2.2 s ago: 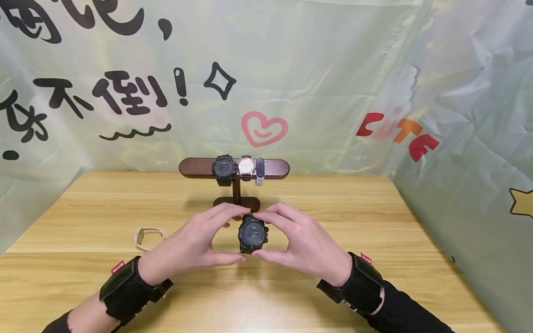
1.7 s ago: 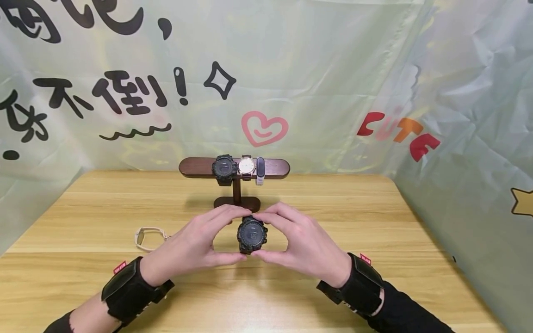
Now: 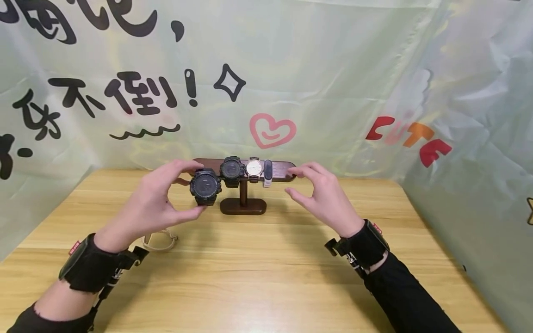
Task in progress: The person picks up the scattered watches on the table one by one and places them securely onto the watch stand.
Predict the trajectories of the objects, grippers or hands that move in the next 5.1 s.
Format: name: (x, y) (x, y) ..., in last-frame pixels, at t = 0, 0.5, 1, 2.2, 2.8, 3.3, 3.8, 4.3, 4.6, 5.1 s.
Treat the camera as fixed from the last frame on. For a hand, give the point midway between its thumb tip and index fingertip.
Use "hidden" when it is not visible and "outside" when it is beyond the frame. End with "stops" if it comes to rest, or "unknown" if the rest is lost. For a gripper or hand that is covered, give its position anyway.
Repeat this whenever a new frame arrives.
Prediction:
black sports watch: (205, 186) (189, 176) (173, 171) (192, 169) (203, 169) stops
left hand: (207, 189) (190, 180) (176, 175) (196, 173) (207, 174) (211, 175) stops
right hand: (292, 182) (295, 173) stops

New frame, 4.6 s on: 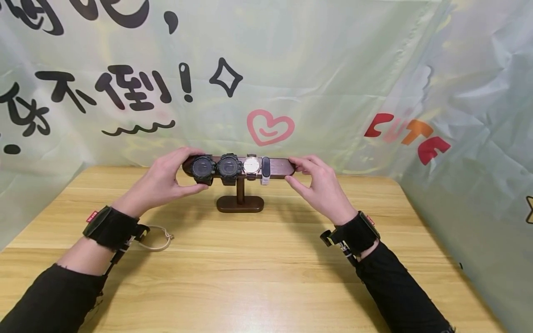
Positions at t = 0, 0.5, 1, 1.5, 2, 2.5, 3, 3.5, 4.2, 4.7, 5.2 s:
left hand: (209, 172) (209, 172) (205, 169) (190, 172) (175, 183) (164, 213) (152, 235) (144, 244) (146, 243) (148, 244) (156, 246)
right hand: (292, 169) (292, 169) (293, 170) (293, 169) (292, 169) (286, 173) (273, 186) (260, 200) (247, 218) (241, 227) (240, 231)

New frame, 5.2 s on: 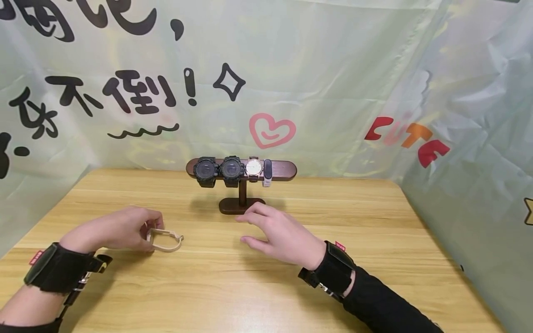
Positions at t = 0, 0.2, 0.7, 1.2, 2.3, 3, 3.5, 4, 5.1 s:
white-faced watch with cream strap: (164, 240) (168, 239) (182, 236) (193, 236) (218, 236) (222, 235) (224, 235) (225, 233) (229, 229)
left hand: (159, 246) (162, 246) (175, 240) (192, 237) (217, 238) (228, 239) (230, 240) (229, 238) (226, 237)
right hand: (242, 231) (242, 231) (241, 233) (240, 235) (229, 238) (230, 240) (230, 238) (231, 237) (235, 233)

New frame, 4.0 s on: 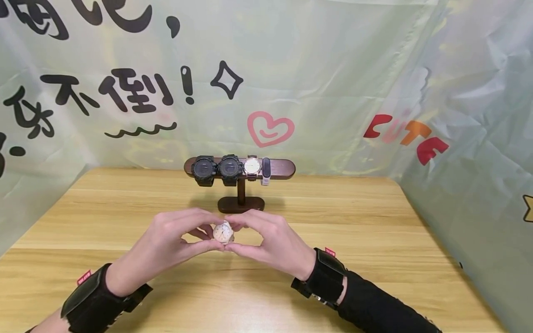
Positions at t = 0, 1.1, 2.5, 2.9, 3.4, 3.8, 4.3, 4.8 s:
white-faced watch with cream strap: (223, 232) (227, 229) (231, 230) (233, 226) (244, 212) (257, 199) (276, 183) (291, 172)
left hand: (227, 238) (224, 237) (230, 235) (225, 234) (189, 188) (184, 166) (192, 167) (191, 167)
right hand: (229, 236) (233, 232) (233, 235) (236, 229) (247, 216) (261, 202) (279, 187) (296, 176)

